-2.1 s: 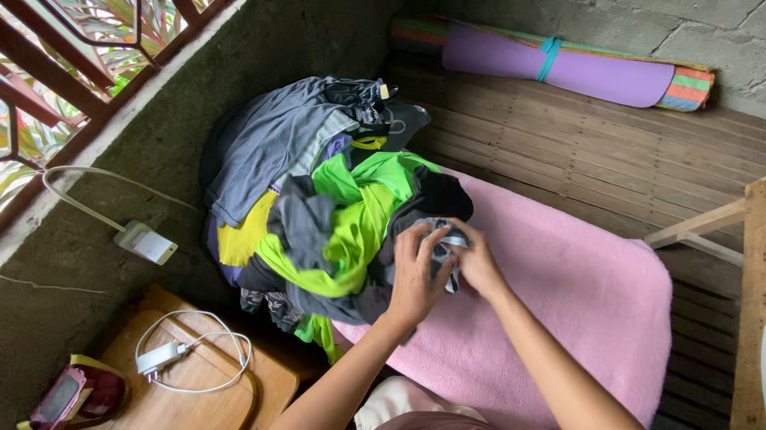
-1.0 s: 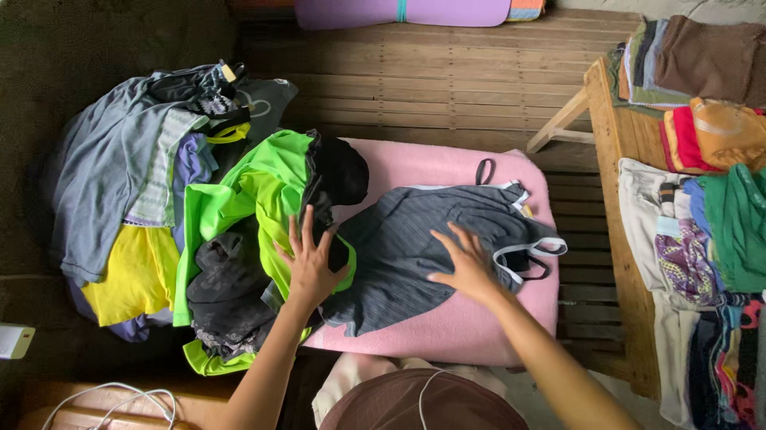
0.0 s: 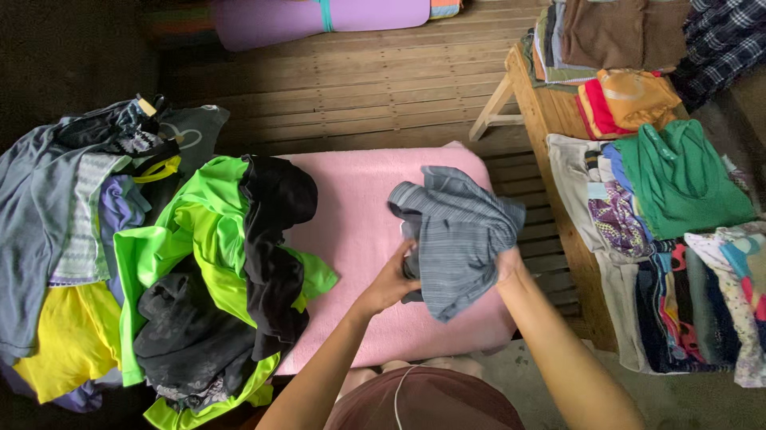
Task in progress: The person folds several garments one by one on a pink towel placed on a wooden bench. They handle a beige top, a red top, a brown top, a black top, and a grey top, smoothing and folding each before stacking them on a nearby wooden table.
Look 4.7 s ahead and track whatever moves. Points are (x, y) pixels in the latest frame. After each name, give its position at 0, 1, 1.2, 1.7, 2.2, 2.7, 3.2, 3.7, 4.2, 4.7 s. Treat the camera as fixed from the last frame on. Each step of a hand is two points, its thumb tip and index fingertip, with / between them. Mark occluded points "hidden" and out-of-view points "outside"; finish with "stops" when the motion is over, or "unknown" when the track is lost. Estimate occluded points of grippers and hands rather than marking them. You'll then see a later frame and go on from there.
grey striped tank top: (457, 239) (289, 207) (208, 237) (171, 251) (222, 210) stops
black camisole: hidden (346, 252) (346, 252) (346, 252) (346, 252) (340, 253) (370, 257) (395, 264) (406, 267) (418, 258)
bunch of neon green and black clothes: (221, 275) (199, 302) (213, 330) (178, 345) (72, 323) (99, 264) stops
left hand: (431, 282)/(422, 242) (283, 336)/(215, 323) (206, 350)/(146, 400) (133, 339)/(123, 329) (98, 324)/(16, 341) (293, 278)/(288, 271) (333, 276)/(321, 253) (365, 271)/(368, 258) (393, 248)/(405, 264) (311, 228)/(362, 236)
right hand: (481, 200)/(461, 196) (318, 166)/(297, 172) (239, 189)/(243, 189) (158, 243)/(154, 262) (173, 225)/(179, 192) (371, 241)/(373, 241) (450, 273)/(449, 259) (450, 255)/(442, 247) (417, 249)/(406, 242) (418, 246)/(405, 246)

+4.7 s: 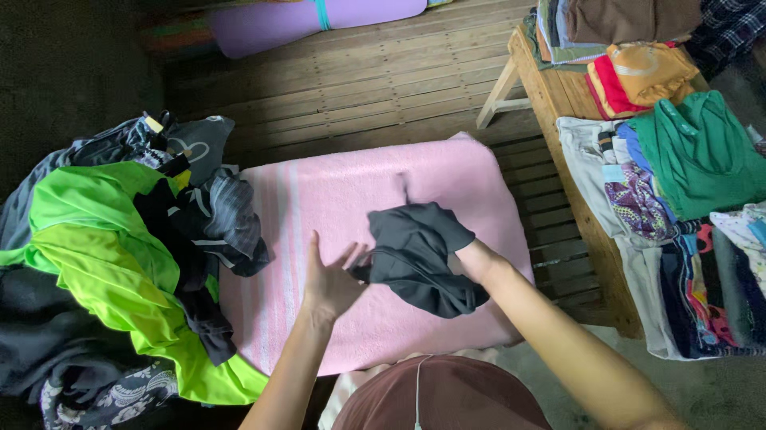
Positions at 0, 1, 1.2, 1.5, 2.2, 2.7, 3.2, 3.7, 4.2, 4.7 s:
black camisole: (421, 254) (459, 225) (413, 226) (398, 215) (427, 235) (385, 241) (396, 235) (422, 266) (448, 224) (429, 232)
left hand: (310, 232)/(362, 236) (289, 237)/(325, 241) (216, 203)/(281, 191) (262, 218)/(300, 207) (300, 204)/(378, 223) (275, 201)/(369, 172) (284, 224)/(322, 220) (219, 236)/(318, 224) (241, 215)/(346, 222) (185, 219)/(210, 198)
right hand: (418, 242)/(406, 243) (559, 143)/(520, 154) (514, 171)/(446, 182) (445, 215)/(422, 200) (469, 174)/(463, 155) (378, 253)/(366, 262) (496, 242)/(448, 208) (548, 213)/(504, 192) (529, 188)/(489, 167) (562, 182)/(551, 169)

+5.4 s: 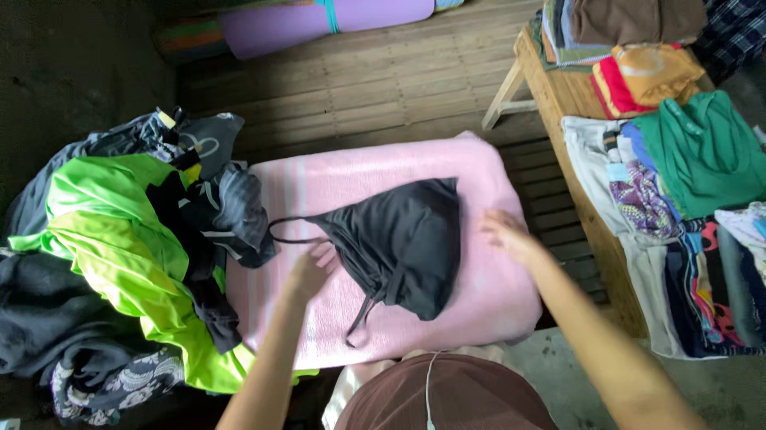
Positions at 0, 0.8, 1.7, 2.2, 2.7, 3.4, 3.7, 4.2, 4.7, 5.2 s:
black camisole: (401, 242) (389, 235) (388, 232) (448, 217) (390, 228) (399, 227) (431, 208) (424, 210) (416, 225) (401, 162)
left hand: (318, 245)/(325, 238) (292, 267)/(297, 267) (291, 243)/(306, 216) (53, 199)/(187, 159) (276, 233)/(240, 200) (276, 222)/(277, 220) (266, 154)/(267, 129) (250, 116)/(249, 90) (189, 141)/(191, 128) (206, 155)/(203, 154)
right hand: (485, 220)/(484, 209) (482, 256)/(483, 251) (397, 255)/(387, 259) (596, 158)/(566, 164) (414, 257)/(409, 255) (384, 294)/(382, 286) (564, 179)/(563, 123) (650, 143)/(616, 116) (651, 133)/(639, 94) (605, 141)/(597, 99)

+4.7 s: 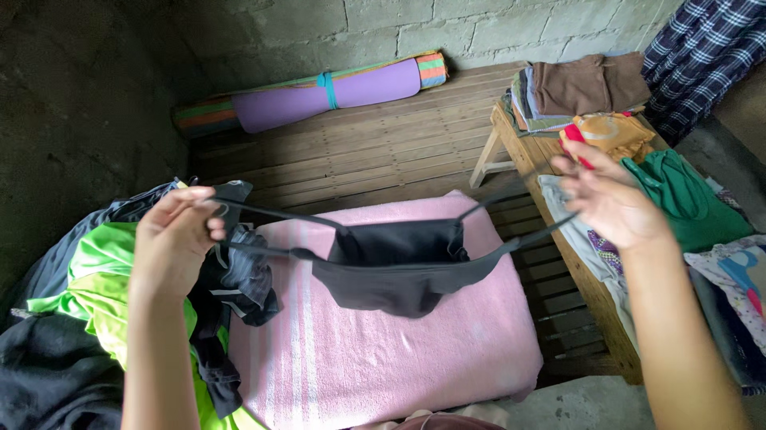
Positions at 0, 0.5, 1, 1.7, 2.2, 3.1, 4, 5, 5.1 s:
black camisole: (401, 269) (382, 215) (403, 257) (399, 252) (402, 251) (405, 253) (413, 257) (377, 272) (377, 270)
left hand: (205, 208)/(207, 197) (220, 217)/(218, 216) (344, 379)/(346, 375) (380, 309)/(357, 286) (334, 302)/(335, 289) (336, 291)/(346, 289) (326, 260)/(359, 264) (276, 260)/(271, 255) (287, 283)/(286, 274)
right hand: (587, 180)/(573, 150) (551, 188)/(538, 156) (517, 365)/(507, 354) (451, 299)/(459, 286) (490, 283)/(495, 281) (490, 292)/(484, 291) (520, 263)/(502, 266) (338, 372)/(331, 381) (366, 375)/(357, 371)

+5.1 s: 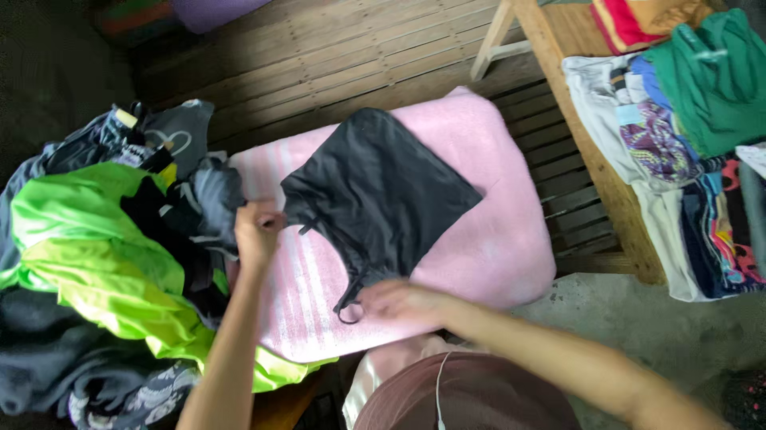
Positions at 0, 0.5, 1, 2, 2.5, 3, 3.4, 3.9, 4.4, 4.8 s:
black camisole: (377, 197) (373, 208) (412, 222) (400, 214) (399, 208) (399, 206) (396, 212) (393, 207) (412, 215) (408, 226)
left hand: (277, 221)/(274, 211) (394, 309)/(387, 292) (396, 327)/(394, 316) (313, 300)/(316, 289) (357, 288)/(371, 281) (283, 260)/(284, 258) (297, 244)/(280, 249) (327, 182)/(303, 170) (361, 233)/(360, 225) (390, 265)/(373, 226)
right hand: (378, 311)/(368, 306) (471, 221)/(468, 195) (524, 256)/(514, 250) (464, 190)/(472, 183) (427, 246)/(416, 213) (456, 175)/(458, 142) (411, 166)/(407, 135) (413, 135)/(410, 125) (473, 181)/(475, 174) (462, 203)/(479, 179)

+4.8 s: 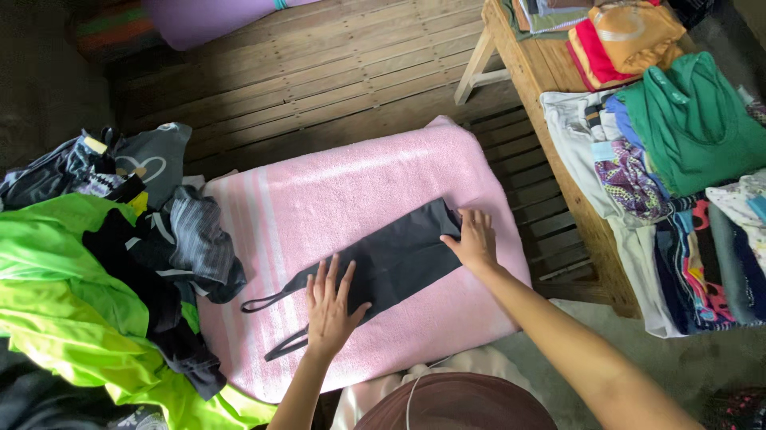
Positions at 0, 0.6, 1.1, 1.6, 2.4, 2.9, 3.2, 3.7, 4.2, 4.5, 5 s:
black camisole: (389, 260) (359, 289) (350, 301) (362, 261) (433, 288) (441, 291) (442, 291) (435, 288) (433, 281) (432, 292) (441, 296)
left hand: (368, 306)/(350, 266) (283, 317)/(319, 289) (322, 322)/(311, 299) (316, 314)/(306, 295) (396, 295)/(390, 286) (421, 276)/(404, 241) (420, 315)/(420, 290) (405, 259)/(405, 255) (390, 294)/(392, 289) (398, 305)/(397, 289) (413, 303)/(419, 300)
right hand: (445, 237)/(461, 213) (385, 266)/(391, 244) (374, 289)/(362, 267) (379, 254)/(376, 237) (442, 320)/(440, 294) (458, 282)/(456, 247) (468, 315)/(468, 297) (460, 269)/(467, 252) (454, 279)/(481, 257) (410, 281)/(405, 249) (438, 284)/(435, 274)

